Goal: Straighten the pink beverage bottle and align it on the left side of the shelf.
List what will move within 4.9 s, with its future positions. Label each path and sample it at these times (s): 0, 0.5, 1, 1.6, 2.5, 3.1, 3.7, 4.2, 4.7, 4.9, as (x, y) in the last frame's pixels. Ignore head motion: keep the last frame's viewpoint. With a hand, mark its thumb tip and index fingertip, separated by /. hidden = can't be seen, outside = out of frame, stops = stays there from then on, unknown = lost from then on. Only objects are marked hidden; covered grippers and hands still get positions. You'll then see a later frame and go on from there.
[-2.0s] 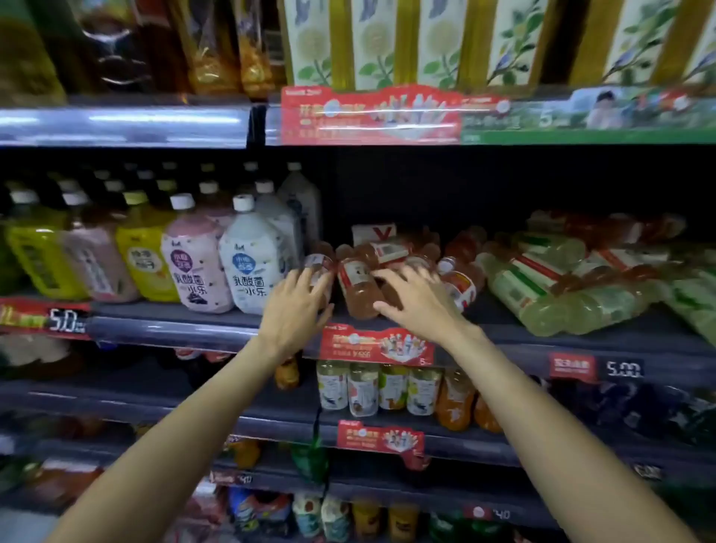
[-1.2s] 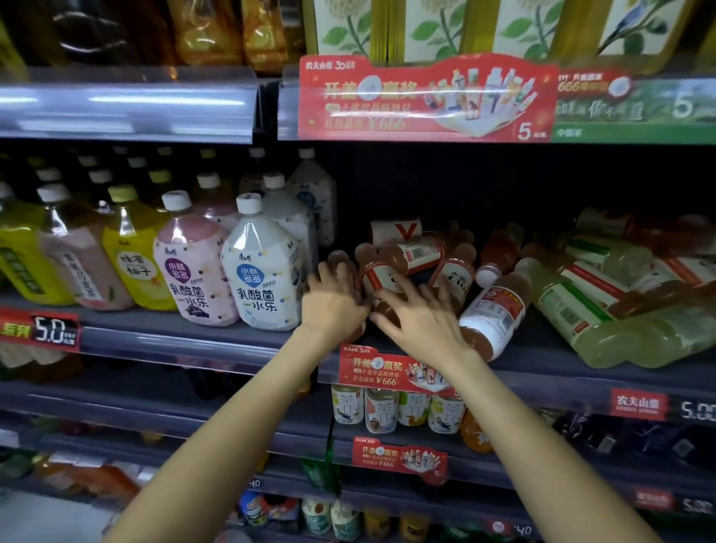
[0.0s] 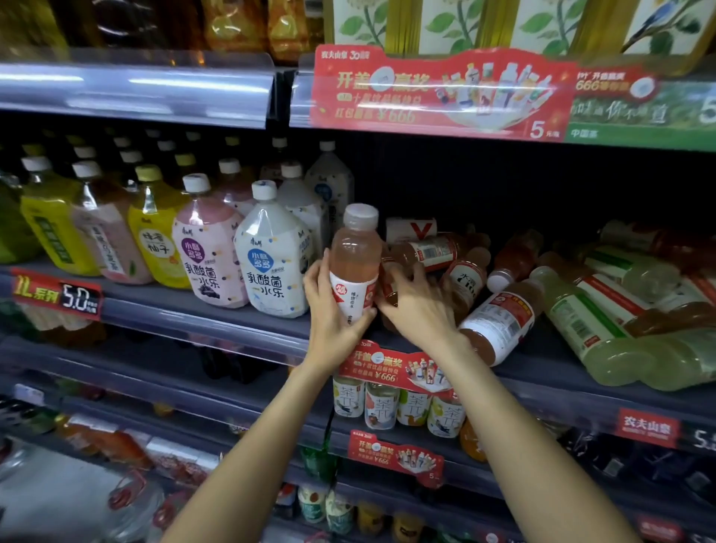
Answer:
pink vitamin water bottle with white and red label: (354, 266) (341, 270) (332, 266) stops
pink C100 drink bottle: (390, 286) (384, 290) (387, 241) (355, 229) (361, 235) stops
pink vitamin water bottle with white and red label: (421, 231) (421, 231) (421, 231) (421, 231) (421, 231) (409, 232) (410, 238) (422, 230) (408, 246) (410, 214)
left hand: (375, 305)/(326, 254) (361, 288)/(317, 238) (349, 286)/(311, 237) (349, 288)/(310, 237) (451, 307)/(429, 281) (427, 301)/(407, 289) (432, 304)/(408, 294) (427, 299)/(409, 284) (417, 246)/(411, 248) (431, 242)/(388, 212)
right hand: (373, 294)/(389, 268) (370, 278)/(393, 244) (379, 252)/(425, 219) (350, 268)/(367, 221) (438, 248)/(433, 238) (398, 234)/(392, 220) (384, 253)/(391, 240) (422, 252)/(395, 227) (436, 285)/(414, 280) (448, 236)/(444, 214)

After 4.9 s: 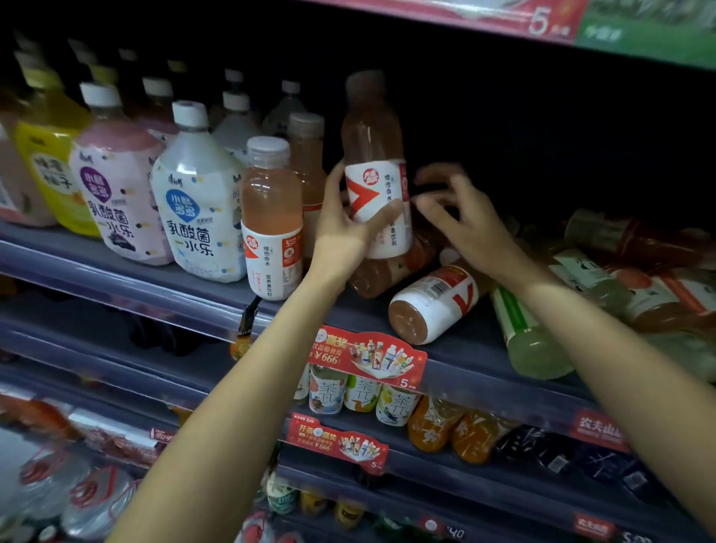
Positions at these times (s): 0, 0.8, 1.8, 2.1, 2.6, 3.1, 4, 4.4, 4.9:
pink vitamin water bottle with white and red label: (375, 170) (353, 206) stops
pink C100 drink bottle: hidden hidden (372, 209) (368, 212) (373, 227) (367, 233) (401, 176) (337, 217) (323, 227)
left hand: (395, 206)/(349, 166) (339, 235)/(333, 192) (332, 250)/(350, 210) (332, 249)/(350, 209) (338, 251)/(350, 216) (360, 278)/(346, 268) (346, 278)/(319, 230) (332, 309)/(290, 291) (334, 305)/(289, 293)
right hand: (413, 197)/(413, 173) (332, 233)/(340, 190) (389, 230)/(371, 190) (365, 227)/(352, 196) (369, 235)/(360, 197) (364, 252)/(343, 213) (361, 230)/(336, 235) (326, 272)/(309, 280) (343, 256)/(361, 185)

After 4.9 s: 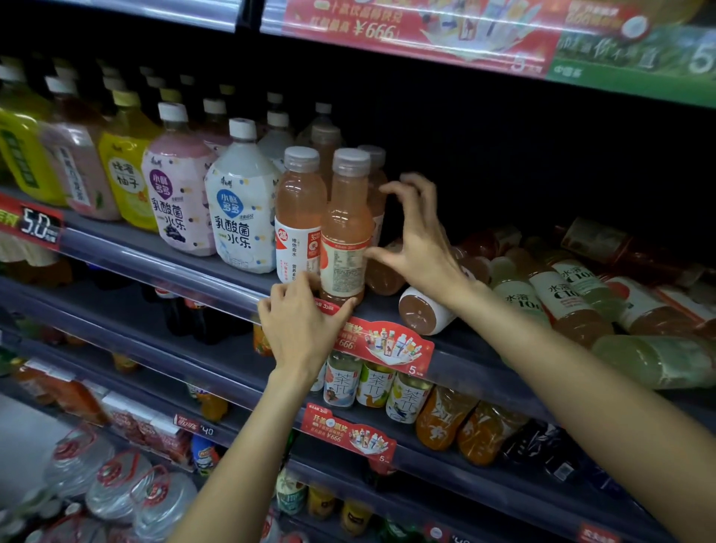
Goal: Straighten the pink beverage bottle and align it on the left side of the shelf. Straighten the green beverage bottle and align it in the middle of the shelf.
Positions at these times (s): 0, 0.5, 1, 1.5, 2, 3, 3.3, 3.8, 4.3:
pink C100 drink bottle: (388, 272) (402, 260) (408, 258) (415, 203) (420, 221) (420, 171) stops
pink vitamin water bottle with white and red label: (434, 305) (434, 305) (434, 305) (434, 305) (434, 305) (458, 279) (456, 259) (399, 239) (397, 230)
left hand: (352, 297)/(313, 284) (355, 283)/(316, 247) (418, 266)/(395, 244) (419, 261)/(378, 233) (371, 276)/(361, 248) (475, 301)/(442, 258) (458, 307)/(430, 251) (353, 262)/(325, 213) (403, 270)/(403, 237)
right hand: (362, 251)/(381, 190) (430, 258)/(403, 228) (425, 260)/(401, 234) (450, 212)/(464, 168) (403, 243)/(433, 201) (481, 283)/(484, 267) (437, 271)/(461, 258) (377, 257)/(430, 217) (483, 271)/(495, 250)

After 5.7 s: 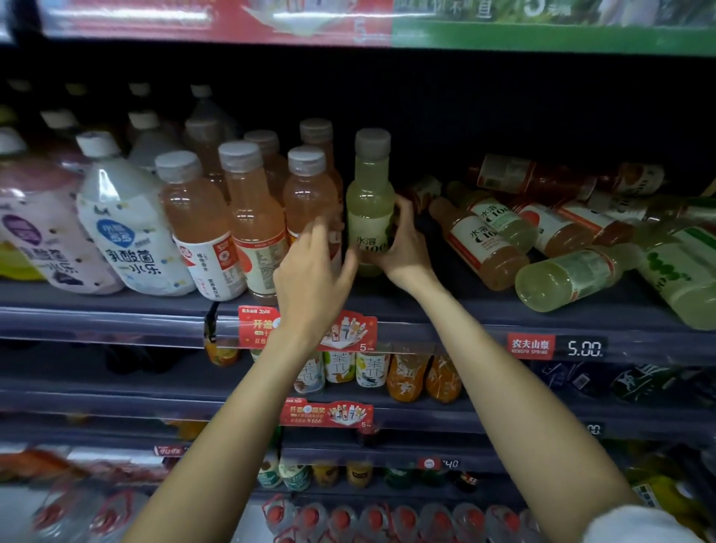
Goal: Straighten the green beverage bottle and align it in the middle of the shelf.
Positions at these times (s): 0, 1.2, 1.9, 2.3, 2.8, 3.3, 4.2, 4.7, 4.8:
green C100 drink bottle: (370, 205) (384, 191) (428, 176) stops
red C100 drink bottle: (421, 195) (422, 224) (424, 220) (395, 222) (375, 216) (386, 181) stops
pink C100 drink bottle: (478, 243) (478, 243) (478, 243) (478, 243) (460, 254) (441, 260) (436, 260) (446, 231) (425, 230)
green C100 drink bottle: (496, 218) (496, 218) (496, 218) (496, 218) (496, 218) (496, 218) (501, 229) (507, 244) (507, 244)
left hand: (350, 242)/(327, 224) (373, 264)/(383, 217) (434, 233)/(381, 186) (390, 241)/(372, 190) (360, 243)/(360, 205) (468, 265)/(428, 237) (453, 271)/(432, 223) (443, 278)/(410, 218) (412, 273)/(384, 218)
right hand: (350, 249)/(385, 197) (419, 247)/(406, 244) (437, 215)/(437, 179) (388, 266)/(403, 212) (397, 260)/(391, 226) (474, 267)/(463, 256) (499, 249)/(499, 231) (421, 263)/(444, 218) (399, 266)/(427, 211)

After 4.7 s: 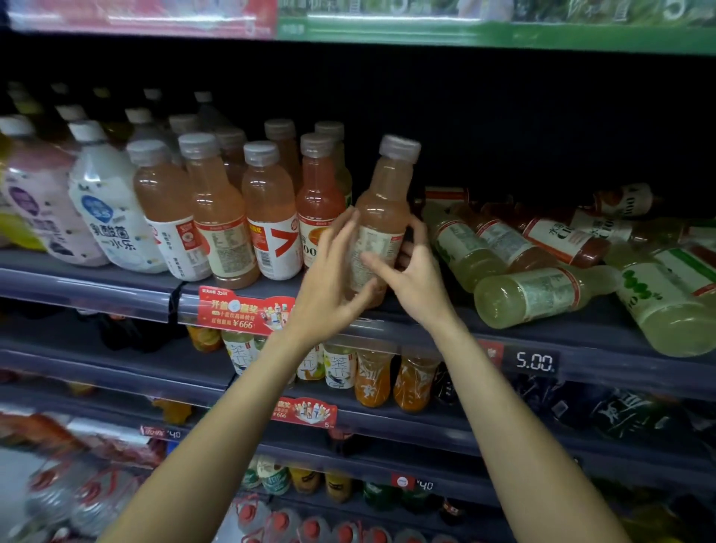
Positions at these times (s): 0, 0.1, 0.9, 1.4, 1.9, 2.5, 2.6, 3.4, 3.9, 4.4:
pink C100 drink bottle: (378, 224) (352, 219) (306, 219) stops
green C100 drink bottle: (461, 246) (461, 246) (461, 246) (451, 240) (411, 252) (391, 211) (386, 213) (358, 191) stops
red C100 drink bottle: (450, 197) (450, 197) (450, 197) (450, 197) (450, 197) (450, 197) (450, 197) (450, 197) (443, 198) (444, 216)
left hand: (379, 271)/(353, 212) (347, 263)/(325, 209) (309, 239)/(285, 201) (405, 247)/(399, 227) (392, 241)/(384, 235) (377, 236)/(361, 201) (374, 244)/(363, 204) (323, 245)/(311, 201) (317, 246)/(308, 201) (319, 249)/(317, 212)
right hand: (363, 257)/(394, 217) (339, 257)/(374, 207) (302, 257)/(331, 203) (438, 262)/(467, 222) (403, 269)/(438, 241) (371, 266)/(411, 220) (366, 263)/(405, 220) (374, 245)/(378, 194) (418, 236)/(399, 211) (427, 248)/(419, 231)

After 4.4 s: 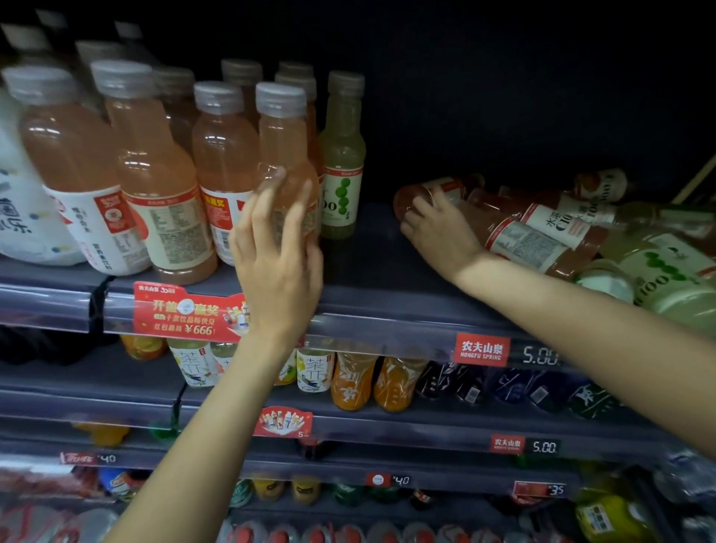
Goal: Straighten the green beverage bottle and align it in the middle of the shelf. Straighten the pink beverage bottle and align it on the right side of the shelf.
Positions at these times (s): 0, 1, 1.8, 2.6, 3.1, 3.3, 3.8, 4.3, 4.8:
red C100 drink bottle: (436, 196) (446, 195) (429, 213) (349, 186) stops
pink C100 drink bottle: (526, 243) (526, 243) (526, 243) (526, 243) (508, 223) (510, 226) (498, 210) (374, 204) (362, 206)
left hand: (300, 232)/(300, 184) (437, 226)/(425, 190) (429, 254)/(401, 203) (308, 239)/(289, 217) (451, 237)/(449, 215) (472, 235)/(452, 204) (488, 267)/(443, 199) (383, 256)/(322, 207) (530, 251)/(506, 239)
right hand: (417, 232)/(406, 213) (484, 220)/(478, 214) (408, 203)/(443, 183) (336, 226)/(384, 170) (510, 253)/(518, 202) (512, 245)/(515, 210) (468, 250)/(484, 203) (380, 239)/(390, 212) (590, 250)/(577, 239)

